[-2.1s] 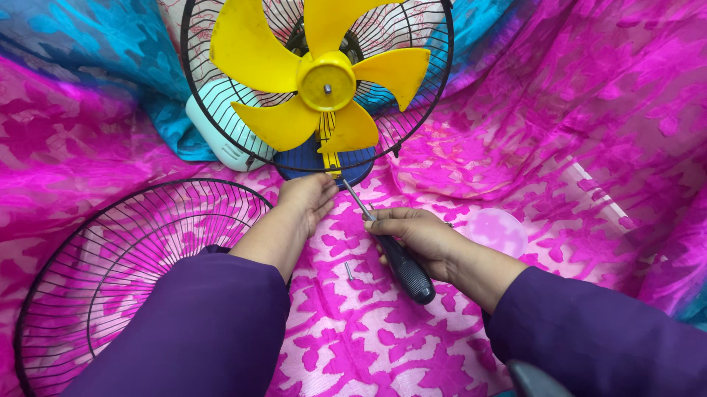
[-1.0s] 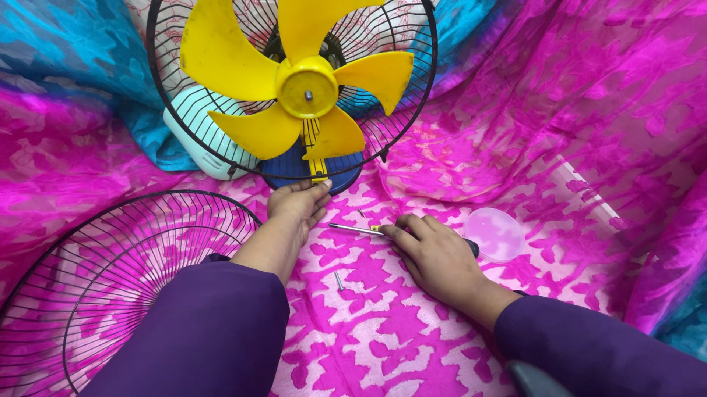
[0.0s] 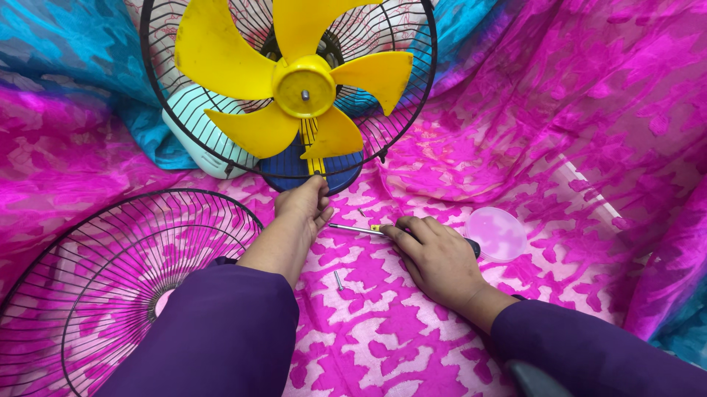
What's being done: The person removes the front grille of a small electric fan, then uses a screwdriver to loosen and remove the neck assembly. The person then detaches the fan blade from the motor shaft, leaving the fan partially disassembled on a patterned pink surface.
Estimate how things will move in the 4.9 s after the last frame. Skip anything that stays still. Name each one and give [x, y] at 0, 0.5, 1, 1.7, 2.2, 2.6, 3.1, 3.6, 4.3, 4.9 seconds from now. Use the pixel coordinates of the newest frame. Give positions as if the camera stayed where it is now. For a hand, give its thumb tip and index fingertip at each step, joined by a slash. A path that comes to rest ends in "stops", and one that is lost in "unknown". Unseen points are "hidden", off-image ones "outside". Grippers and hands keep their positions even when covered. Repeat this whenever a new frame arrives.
black-handled screwdriver: [395, 235] [395, 234] [399, 229] [400, 199] [367, 264] [359, 254] [347, 246] [333, 248] stops
left hand: [324, 179]/[325, 188] [325, 182]/[337, 188] [341, 209]/[336, 214] [367, 243]/[353, 242] [296, 174]/[303, 179] [309, 174]/[317, 177] [290, 169]/[312, 180] [267, 173]/[303, 183] [271, 172]/[305, 182] [308, 188]/[307, 180]
right hand: [398, 255]/[385, 227] [400, 255]/[387, 226] [407, 249]/[392, 221] [396, 210]/[395, 181] [352, 242]/[345, 241] [349, 231]/[340, 238] [349, 226]/[329, 232] [333, 229]/[320, 232] [326, 233]/[320, 228] [317, 244]/[326, 232]

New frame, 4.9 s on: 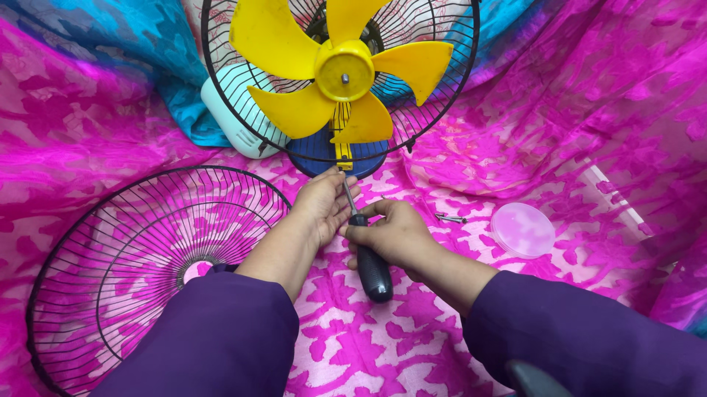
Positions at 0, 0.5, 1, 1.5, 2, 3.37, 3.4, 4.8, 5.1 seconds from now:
black-handled screwdriver: [362, 239] [344, 237] [356, 240] [355, 236] [348, 235] [334, 234] [334, 235] [343, 234] [355, 227]
left hand: [340, 176]/[339, 168] [340, 182]/[336, 169] [349, 181]/[347, 167] [349, 174]/[352, 165] [350, 170]/[351, 164] [342, 172]/[349, 173] [341, 171]/[348, 173] [343, 163]/[350, 166] [342, 162]/[349, 168]
right hand: [346, 231]/[355, 220] [347, 220]/[341, 230] [345, 221]/[340, 235] [358, 219]/[337, 233] [346, 214]/[342, 226] [343, 207]/[335, 223] [345, 211]/[334, 224] [340, 213]/[339, 227] [348, 206]/[339, 219]

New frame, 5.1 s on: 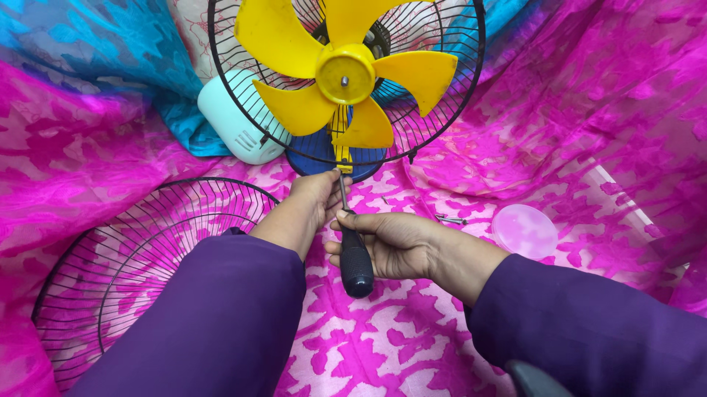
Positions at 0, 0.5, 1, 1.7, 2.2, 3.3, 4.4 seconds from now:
right hand: [343, 215]/[334, 227] [350, 221]/[333, 233] [344, 218]/[343, 232] [348, 224]/[342, 222] [338, 216]/[334, 227] [328, 218]/[331, 229] [351, 218]/[345, 235]

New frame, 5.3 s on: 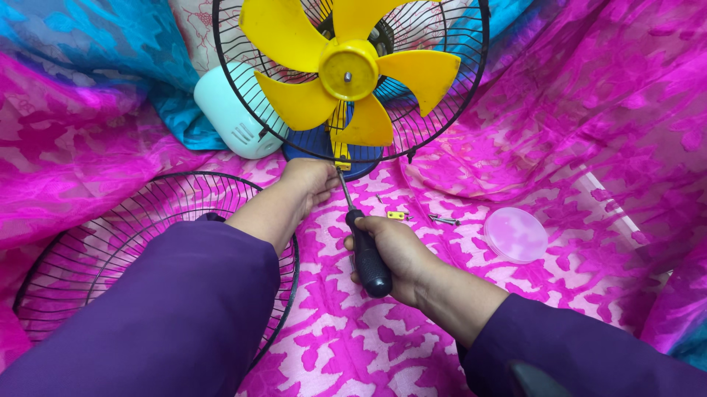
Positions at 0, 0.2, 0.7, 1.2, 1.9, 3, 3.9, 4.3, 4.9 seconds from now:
black-handled screwdriver: [360, 232] [360, 234] [359, 237] [359, 240] [346, 246] [332, 234] [327, 231] stops
left hand: [334, 171]/[340, 167] [336, 170]/[339, 166] [333, 167]/[340, 166] [333, 169]/[340, 167] [338, 178]/[346, 172] [337, 190]/[330, 160] [333, 175]/[331, 161] [343, 181]/[346, 167] [335, 188]/[332, 163]
right hand: [361, 220]/[349, 233] [360, 220]/[347, 232] [354, 223]/[348, 228] [358, 227]/[349, 227] [340, 239]/[340, 221] [339, 215]/[326, 224] [335, 210]/[319, 221] [328, 212]/[324, 221] [334, 214]/[313, 224]

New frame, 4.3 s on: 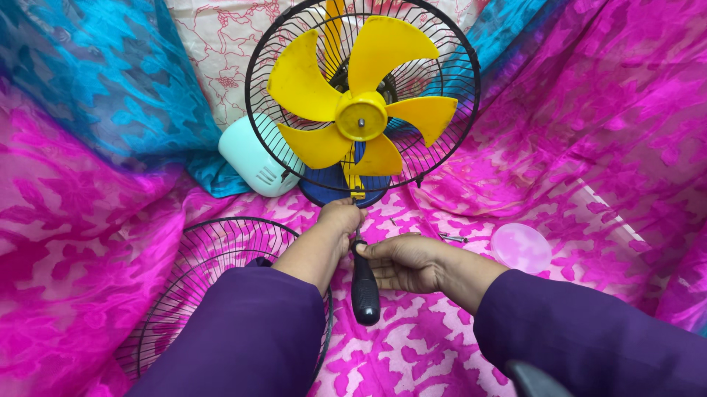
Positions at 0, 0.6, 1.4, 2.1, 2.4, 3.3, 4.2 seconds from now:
black-handled screwdriver: [361, 265] [360, 266] [362, 265] [363, 266] [363, 267] [379, 264] [377, 260]
left hand: [366, 215]/[367, 201] [360, 222]/[354, 199] [359, 222]/[356, 199] [356, 208]/[360, 200] [355, 211]/[354, 200] [337, 205]/[353, 188] [344, 207]/[338, 205]
right hand: [360, 247]/[357, 255] [366, 249]/[349, 259] [360, 249]/[356, 257] [358, 246]/[357, 254] [366, 246]/[362, 256] [378, 241]/[364, 256] [380, 239]/[365, 245]

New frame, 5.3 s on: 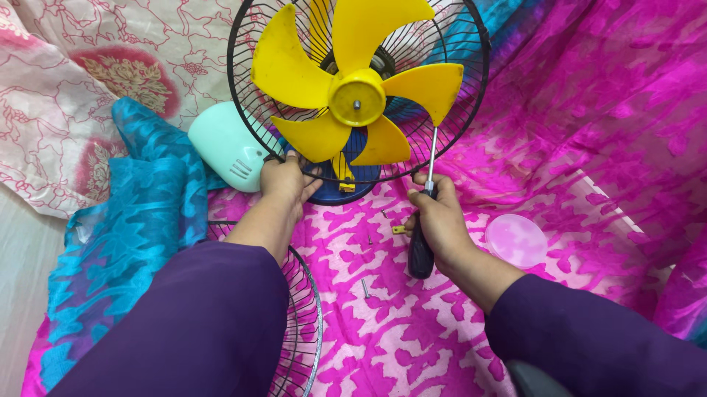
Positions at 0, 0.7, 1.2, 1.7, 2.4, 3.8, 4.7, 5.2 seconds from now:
black-handled screwdriver: [425, 206] [399, 227] [377, 258] [378, 244] [357, 216] stops
electric fan with yellow blades: [357, 103] [343, 111] [342, 111] [342, 112] [339, 115] [351, 118] [351, 118] [387, 138]
small yellow plastic neck piece: [347, 186] [347, 186] [347, 186] [347, 186] [341, 192] [366, 191] [429, 203] hidden
left hand: [293, 152]/[298, 154] [287, 172]/[292, 170] [286, 173]/[292, 171] [285, 172]/[293, 170] [284, 175]/[294, 173] [294, 176]/[302, 177] [296, 176]/[299, 172] [325, 192]/[331, 184]
right hand: [411, 192]/[417, 181] [395, 224]/[394, 214] [374, 262]/[369, 230] [393, 251]/[372, 229] [348, 193]/[343, 195] [362, 201]/[370, 185] [430, 207]/[424, 196] [453, 171]/[444, 153]

